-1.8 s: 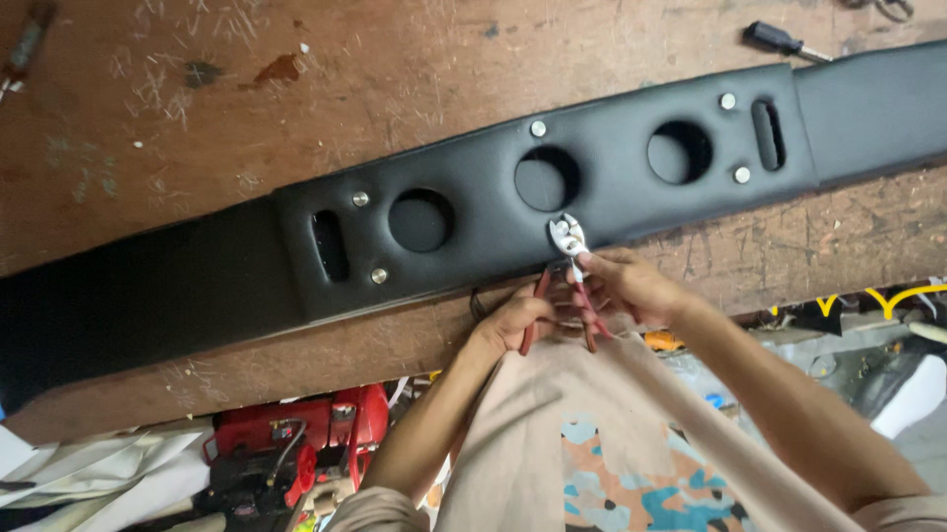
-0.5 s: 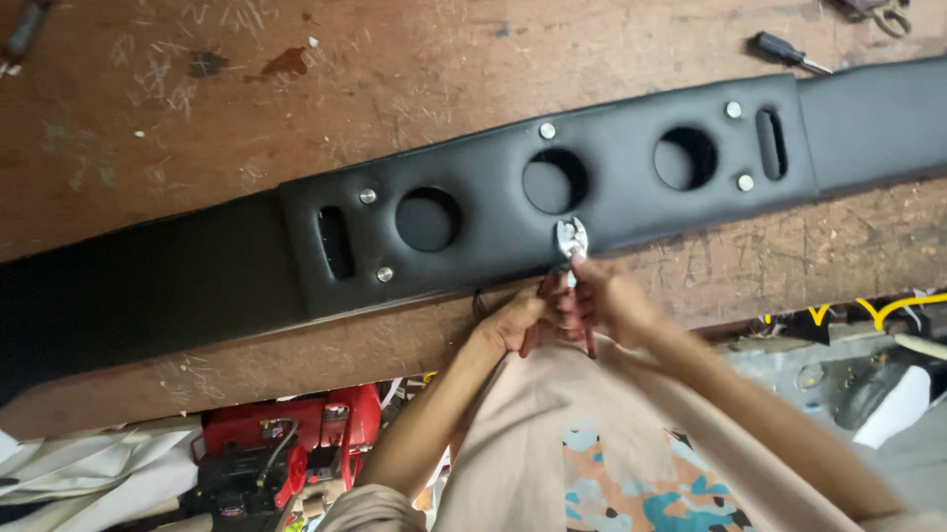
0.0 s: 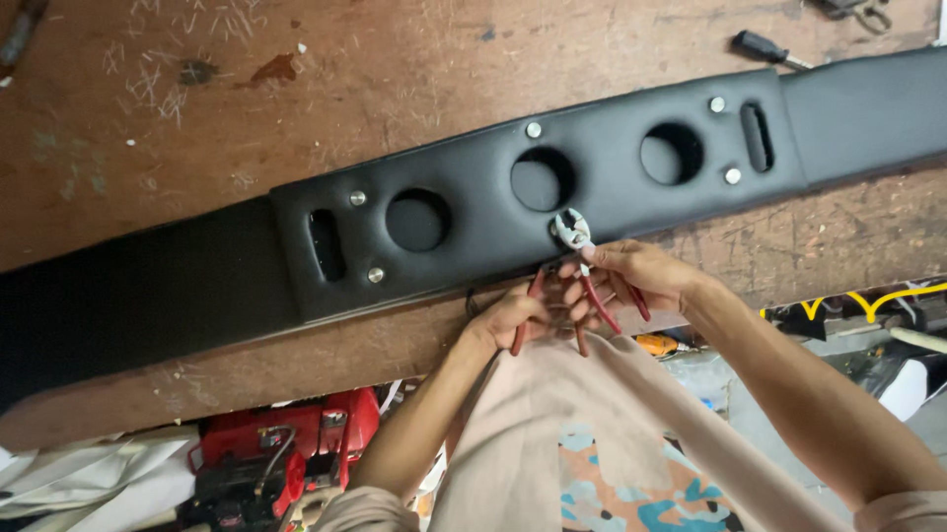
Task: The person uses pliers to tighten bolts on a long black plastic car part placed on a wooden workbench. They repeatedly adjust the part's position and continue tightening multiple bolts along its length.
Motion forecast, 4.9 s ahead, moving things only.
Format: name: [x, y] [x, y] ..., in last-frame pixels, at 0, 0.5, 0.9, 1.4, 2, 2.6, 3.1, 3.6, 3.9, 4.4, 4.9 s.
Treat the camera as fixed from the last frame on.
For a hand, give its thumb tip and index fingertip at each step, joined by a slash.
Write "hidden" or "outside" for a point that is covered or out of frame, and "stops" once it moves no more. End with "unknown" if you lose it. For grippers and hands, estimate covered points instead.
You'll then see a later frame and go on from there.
silver slip-joint pliers with red handles: [590, 266] [584, 270] [558, 276] [586, 270] [573, 267] [571, 262] [606, 264] [586, 265] [581, 266] [583, 269] [567, 271]
left hand: [549, 319]/[575, 276] [555, 311]/[581, 286] [558, 305]/[554, 299] [547, 316]/[572, 286] [551, 305]/[568, 272] [563, 300]/[567, 279] [550, 309]/[580, 272] [551, 312]/[583, 276] [554, 310]/[577, 275] [548, 315]/[577, 279] [554, 317]/[563, 286]
right hand: [588, 248]/[566, 273] [585, 250]/[570, 284] [559, 259]/[543, 289] [578, 244]/[577, 284] [572, 244]/[555, 276] [566, 238]/[557, 275] [594, 261]/[581, 279] [590, 245]/[576, 279] [584, 246]/[569, 275] [583, 245]/[571, 277] [570, 254]/[555, 283]

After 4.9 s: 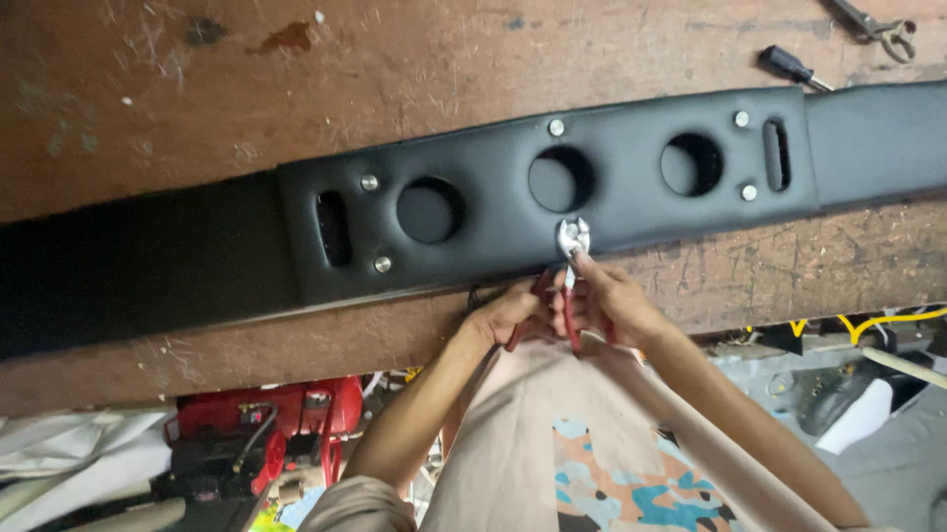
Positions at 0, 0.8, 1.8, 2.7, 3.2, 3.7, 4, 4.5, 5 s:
silver slip-joint pliers with red handles: [574, 275] [590, 259] [603, 285] [571, 280] [570, 278] [566, 277] [558, 278] [580, 276] [577, 265]
left hand: [555, 319]/[567, 290] [545, 316]/[576, 290] [546, 317]/[579, 286] [552, 319]/[573, 292] [543, 317]/[565, 292] [543, 318]/[555, 298] [545, 307]/[541, 298] [543, 316]/[567, 287] [535, 321]/[558, 290]
right hand: [580, 257]/[561, 285] [591, 254]/[580, 289] [600, 286]/[574, 288] [588, 269]/[560, 291] [578, 268]/[552, 287] [575, 267]/[558, 296] [565, 267]/[545, 293] [584, 261]/[568, 287] [581, 259]/[577, 290]

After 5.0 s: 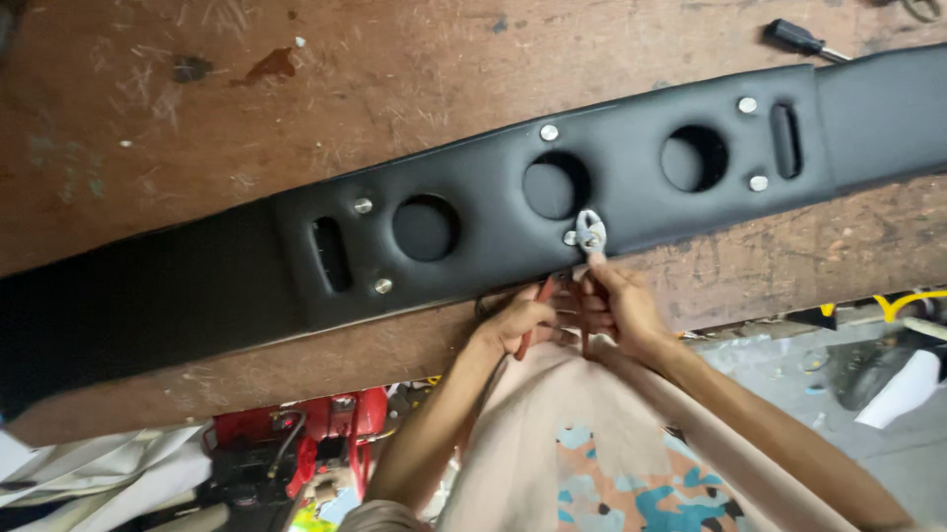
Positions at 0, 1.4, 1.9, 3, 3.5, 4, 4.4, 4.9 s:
silver slip-joint pliers with red handles: [595, 265] [587, 277] [597, 276] [585, 276] [582, 280] [577, 282] stops
left hand: [555, 321]/[578, 287] [563, 315]/[571, 295] [570, 318]/[582, 301] [554, 315]/[584, 285] [549, 318]/[575, 284] [557, 315]/[554, 306] [559, 324]/[558, 302] [548, 323]/[563, 296]
right hand: [599, 258]/[596, 290] [592, 269]/[572, 294] [595, 268]/[573, 291] [591, 260]/[579, 283] [587, 261]/[575, 292] [584, 265]/[560, 296] stops

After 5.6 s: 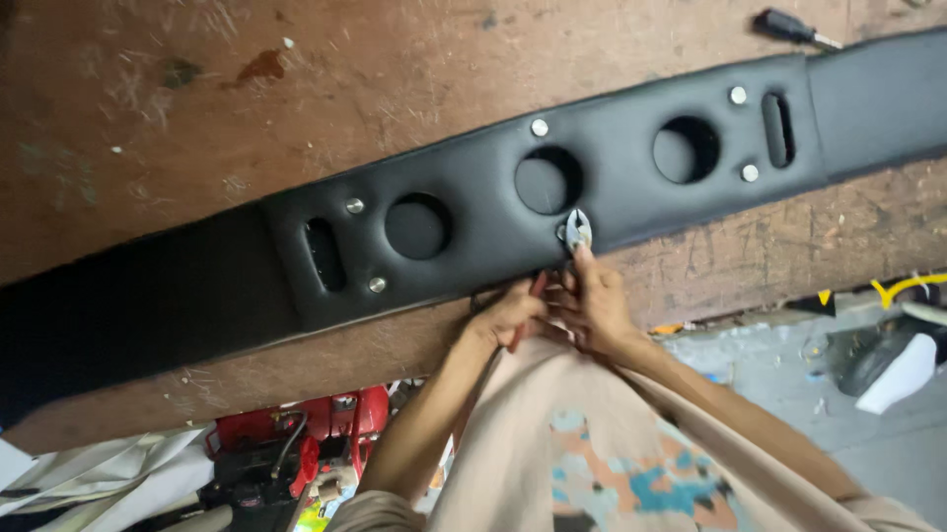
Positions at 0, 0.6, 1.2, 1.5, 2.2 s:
silver slip-joint pliers with red handles: [582, 265] [623, 274] [608, 289] [582, 297] [464, 334]
dark cutting pliers with orange-red handles: [547, 294] [543, 298] [459, 323] [415, 340] [400, 335]
left hand: [548, 315]/[569, 285] [531, 328]/[571, 279] [449, 369]/[481, 307] [412, 383]/[435, 316] [397, 354]/[421, 317]
right hand: [576, 249]/[565, 286] [608, 274]/[603, 286] [595, 290]/[583, 303] [573, 305]/[563, 314] [452, 342]/[448, 353]

